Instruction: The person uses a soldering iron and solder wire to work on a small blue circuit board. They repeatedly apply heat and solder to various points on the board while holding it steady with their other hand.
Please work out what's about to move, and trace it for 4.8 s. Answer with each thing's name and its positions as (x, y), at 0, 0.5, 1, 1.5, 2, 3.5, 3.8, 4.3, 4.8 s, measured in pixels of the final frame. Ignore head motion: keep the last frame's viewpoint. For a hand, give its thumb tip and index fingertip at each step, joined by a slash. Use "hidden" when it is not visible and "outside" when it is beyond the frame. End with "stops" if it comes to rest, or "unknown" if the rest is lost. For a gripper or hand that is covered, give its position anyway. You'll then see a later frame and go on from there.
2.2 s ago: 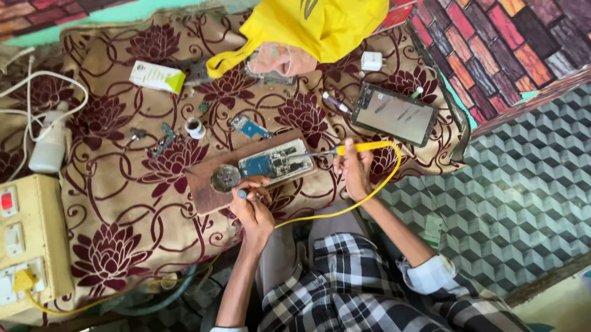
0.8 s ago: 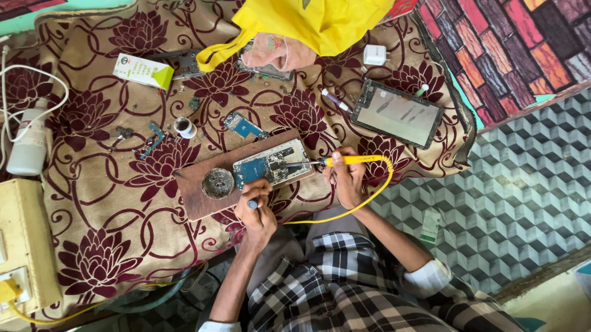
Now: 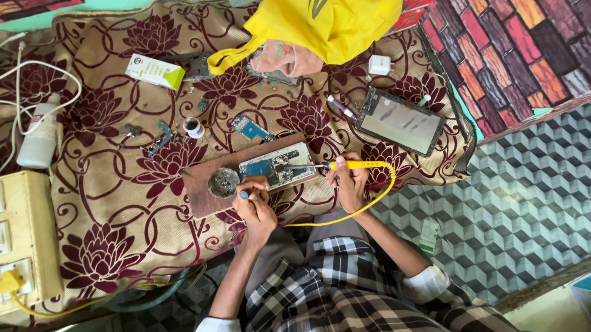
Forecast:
yellow soldering iron: (342, 165) (345, 149) (346, 156) (341, 161) (344, 163) (339, 164) (344, 165) stops
small screwdriver with grey-blue cap: (247, 194) (252, 198) (252, 196) (255, 199) (265, 198) (253, 196) stops
left hand: (253, 189)/(259, 185) (257, 190)/(264, 187) (257, 193)/(264, 189) (259, 194)/(265, 191) (267, 196)/(273, 190) (258, 195)/(265, 191) stops
right hand: (340, 159)/(336, 165) (344, 151)/(344, 145) (345, 151)/(340, 155) (339, 156)/(339, 163) (340, 157)/(343, 166) (338, 158)/(339, 167) (342, 158)/(344, 166) stops

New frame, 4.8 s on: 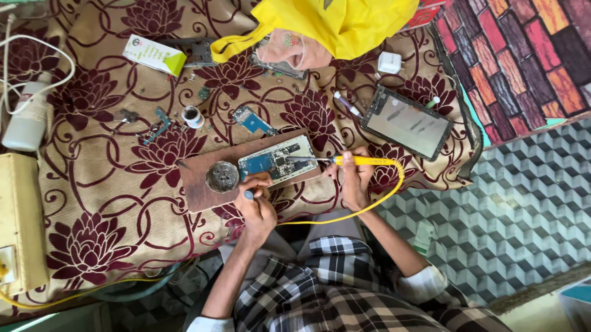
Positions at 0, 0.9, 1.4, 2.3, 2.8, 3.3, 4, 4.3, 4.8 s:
yellow soldering iron: (347, 160) (347, 167) (348, 164) (348, 162) (348, 163) (348, 161) (350, 169) (365, 169) (334, 181)
small screwdriver with grey-blue cap: (251, 193) (254, 197) (255, 197) (257, 195) (253, 195) (257, 195) (260, 194) (257, 191) (161, 224)
left hand: (257, 189)/(263, 183) (257, 188)/(264, 188) (259, 190)/(264, 186) (261, 190)/(265, 185) (257, 187)/(264, 186) (261, 190)/(266, 186) (262, 188)/(268, 187) (258, 186)/(266, 183) (156, 233)/(166, 214)
right hand: (347, 155)/(346, 163) (345, 159)/(344, 167) (348, 156)/(345, 162) (347, 154)/(344, 163) (347, 154)/(345, 164) (345, 154)/(346, 163) (347, 159)/(348, 168) (368, 163)/(356, 171) (345, 178)/(329, 188)

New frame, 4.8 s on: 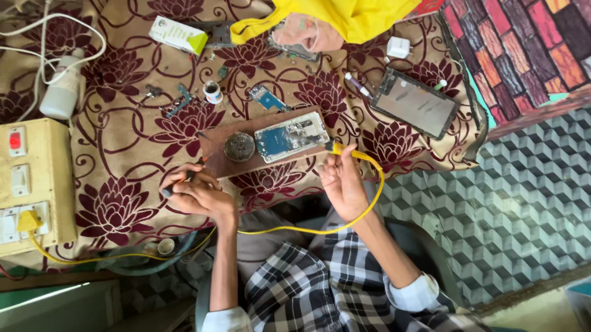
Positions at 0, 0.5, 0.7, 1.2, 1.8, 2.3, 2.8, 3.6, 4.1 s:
yellow soldering iron: (344, 149) (297, 145) (283, 142) (272, 132) (263, 126) (266, 122) (268, 121) (352, 128) (357, 129)
small screwdriver with grey-blue cap: (182, 183) (183, 166) (184, 166) (185, 165) (186, 166) (183, 166) (184, 167) (232, 162) (263, 155)
left hand: (177, 189)/(186, 175) (169, 173)/(180, 162) (173, 169)/(183, 162) (174, 168)/(187, 162) (179, 166)/(189, 162) (178, 167)/(187, 163) (179, 166)/(190, 163) (235, 162)/(243, 154) (269, 150)/(273, 148)
right hand: (354, 146)/(339, 156) (291, 139)/(291, 145) (280, 133)/(281, 142) (267, 121)/(268, 137) (257, 117)/(260, 131) (259, 114)/(260, 127) (262, 114)/(261, 130) (355, 122)/(348, 119) (358, 124)/(351, 128)

